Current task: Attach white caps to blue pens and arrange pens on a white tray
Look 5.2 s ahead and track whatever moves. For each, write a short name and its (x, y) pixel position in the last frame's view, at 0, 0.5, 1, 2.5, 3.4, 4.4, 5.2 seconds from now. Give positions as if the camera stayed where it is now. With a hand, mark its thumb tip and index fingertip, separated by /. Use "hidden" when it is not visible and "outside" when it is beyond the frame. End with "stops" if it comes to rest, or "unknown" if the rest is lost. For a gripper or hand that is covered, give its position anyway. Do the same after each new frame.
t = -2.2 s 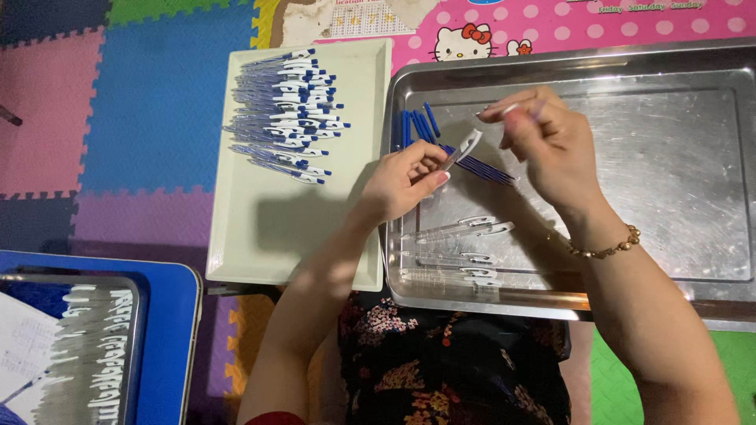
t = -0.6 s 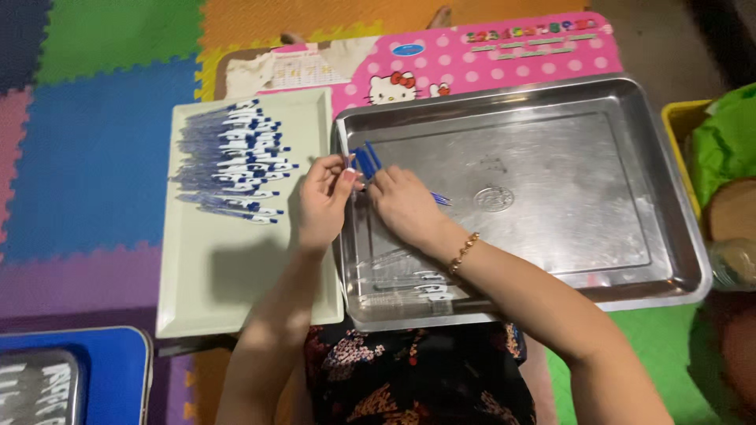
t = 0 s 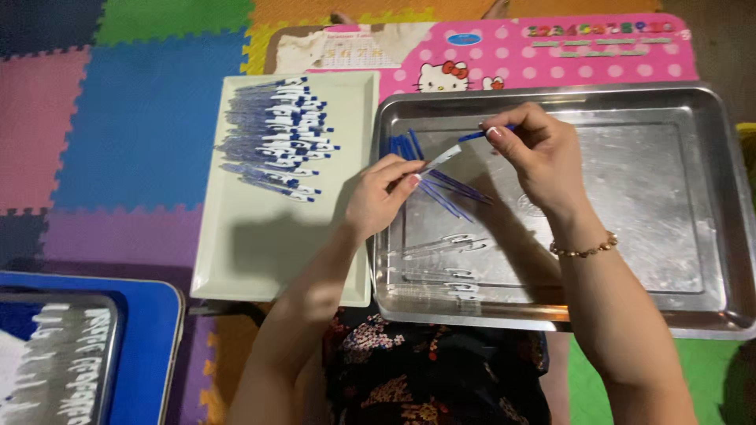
clear pen barrel with white clip: (426, 169) (425, 169) (429, 170) (427, 174) (293, 129) hidden hidden
clear pen barrel with white clip: (439, 244) (439, 244) (439, 244) (439, 244) (439, 244) (439, 244) (417, 191)
blue pen plunger: (486, 132) (483, 140) (472, 139) (461, 150) hidden hidden hidden
left hand: (417, 177)/(425, 165) (416, 176)/(425, 164) (416, 179)/(428, 169) (419, 181)/(426, 169) (299, 142)/(307, 125) (436, 228)/(428, 227) (411, 197)/(424, 174)
right hand: (489, 129)/(490, 121) (481, 136)/(485, 131) (477, 133)/(482, 118) (463, 147)/(469, 148) (473, 142)/(479, 144) (511, 169)/(527, 171) (471, 181)/(476, 173)

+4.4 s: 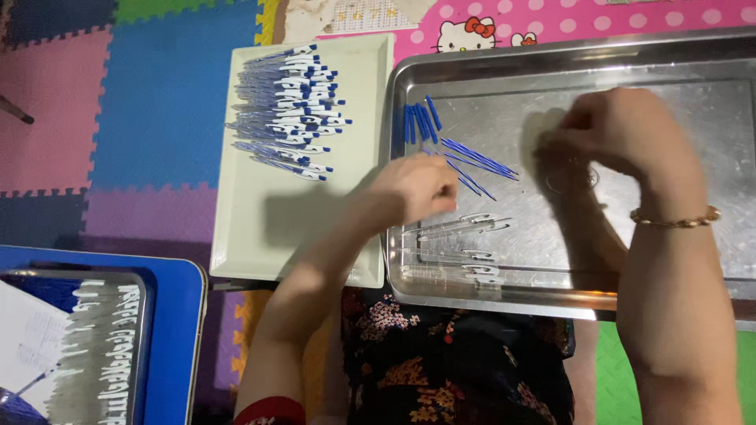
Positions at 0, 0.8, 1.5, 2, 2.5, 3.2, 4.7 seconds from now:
clear pen barrel with white clip: (458, 223) (435, 168) (456, 176) (459, 176) (458, 178) (454, 170) (449, 158)
left hand: (456, 209)/(447, 207) (428, 176)/(443, 150) (454, 185)/(467, 174) (456, 186)/(468, 176) (457, 187)/(469, 177) (451, 179)/(463, 160) (447, 171)/(454, 152)
right hand: (544, 142)/(563, 143) (497, 156)/(503, 146) (580, 136)/(587, 137) (584, 129)/(595, 123) (569, 113)/(581, 117) (481, 125)/(492, 112) (520, 97)/(576, 41)

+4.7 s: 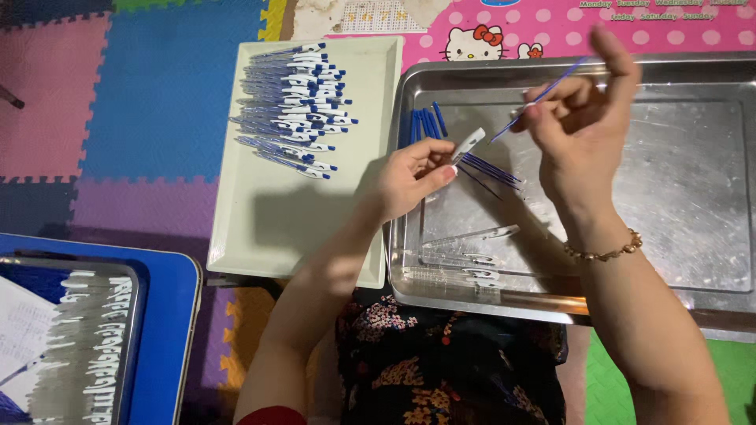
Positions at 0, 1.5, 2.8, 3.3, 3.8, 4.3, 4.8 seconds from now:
clear pen barrel with white clip: (452, 161) (408, 128) (437, 138) (445, 150) stops
blue pen plunger: hidden hidden (494, 110) (492, 127) (492, 121) (487, 125) (495, 124)
left hand: (451, 174)/(458, 155) (412, 138)/(414, 117) (437, 153)/(437, 135) (443, 158)/(453, 141) stops
right hand: (527, 104)/(583, 52) (456, 161)/(455, 147) (496, 120)/(496, 105) (500, 126)/(495, 114) (501, 110)/(511, 105) (495, 112)/(506, 118) (504, 119)/(502, 110)

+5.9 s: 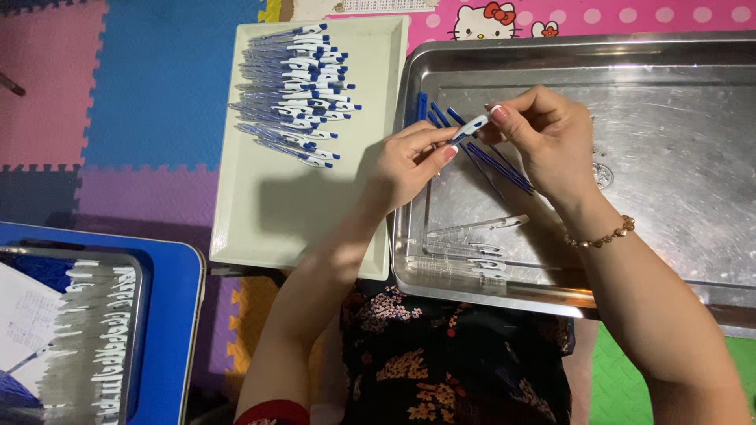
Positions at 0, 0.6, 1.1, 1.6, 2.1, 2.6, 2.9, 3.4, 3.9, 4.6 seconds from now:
clear pen barrel with white clip: (452, 141) (452, 145) (457, 138) (327, 108) hidden hidden hidden hidden hidden hidden
clear pen barrel with white clip: (480, 227) (480, 227) (480, 227) (480, 227) (480, 227) (480, 227) (478, 221) (462, 155) (458, 144) (443, 132)
left hand: (455, 150)/(462, 133) (457, 152)/(464, 135) (457, 148)/(465, 133) (330, 111)/(335, 98) (290, 78)/(286, 53) (471, 219)/(473, 211) (479, 219)/(480, 220) (457, 164)/(469, 135) (454, 156)/(461, 124) (442, 145)/(442, 112)
right hand: (492, 107)/(493, 106) (492, 107)/(500, 117) (493, 100)/(501, 110) (514, 111)/(521, 117) (588, 117)/(591, 118) (589, 125)/(598, 141) (584, 114)/(598, 103) (499, 114)/(512, 96) (492, 123)/(494, 108) (496, 150)/(492, 134)

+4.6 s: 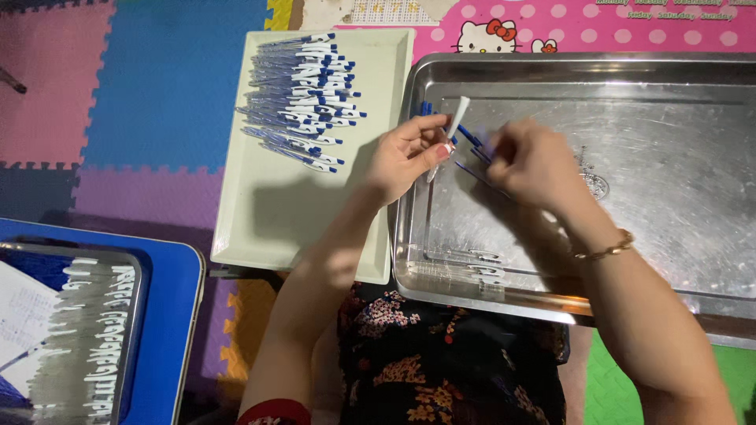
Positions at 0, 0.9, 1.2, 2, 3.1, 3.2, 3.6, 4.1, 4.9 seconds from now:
clear pen barrel with white clip: (446, 141) (455, 151) (442, 136) (462, 159) (460, 157) (460, 158) (458, 161) (457, 167) (457, 168)
blue pen plunger: hidden hidden hidden (516, 114) (510, 118) (505, 121) (499, 126) (497, 133) (500, 134)
left hand: (446, 153)/(446, 122) (453, 160)/(464, 133) (443, 146)/(447, 120) (457, 167)/(470, 147) (456, 167)/(468, 145) (456, 167)/(469, 146) (452, 169)/(466, 147) stops
right hand: (497, 160)/(493, 145) (492, 125)/(484, 104) (465, 141)/(459, 124) (518, 112)/(534, 88) (513, 115)/(527, 102) (515, 113)/(521, 102) (499, 123)/(506, 110) (495, 137)/(497, 124) (499, 133)/(497, 127)

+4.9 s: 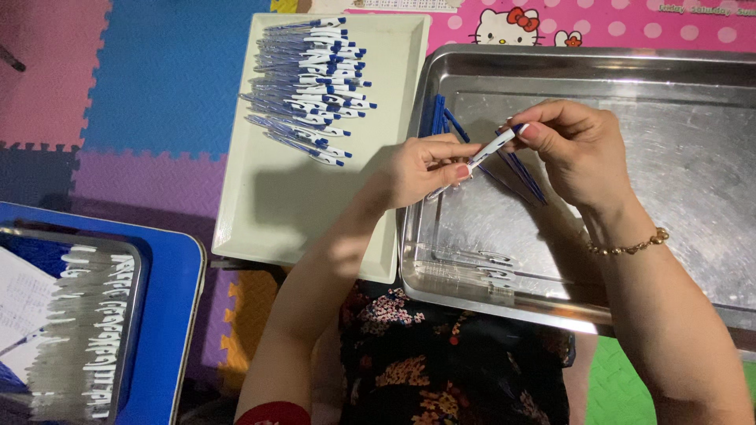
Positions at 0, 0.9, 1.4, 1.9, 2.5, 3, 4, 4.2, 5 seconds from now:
clear pen barrel with white clip: (471, 164) (470, 165) (469, 167) (468, 159) (346, 105) (314, 82) hidden hidden hidden
clear pen barrel with white clip: hidden hidden hidden hidden hidden hidden (485, 142) (472, 144) (471, 149)
blue pen plunger: (520, 129) (516, 130) hidden hidden (393, 96) hidden hidden hidden hidden
left hand: (467, 170)/(485, 146) (466, 172)/(483, 150) (466, 174)/(483, 152) (467, 162)/(481, 147) (360, 107)/(362, 97) (344, 102)/(343, 71) (480, 148)/(491, 106) (471, 148)/(485, 114) (476, 150)/(484, 120)
right hand: (519, 129)/(516, 122) (513, 127)/(516, 125) (512, 132)/(517, 132) (513, 125)/(515, 124) (519, 165)/(529, 158) (596, 184)/(627, 169) (544, 139)/(564, 136) (516, 139)/(537, 136) (493, 170)/(499, 161)

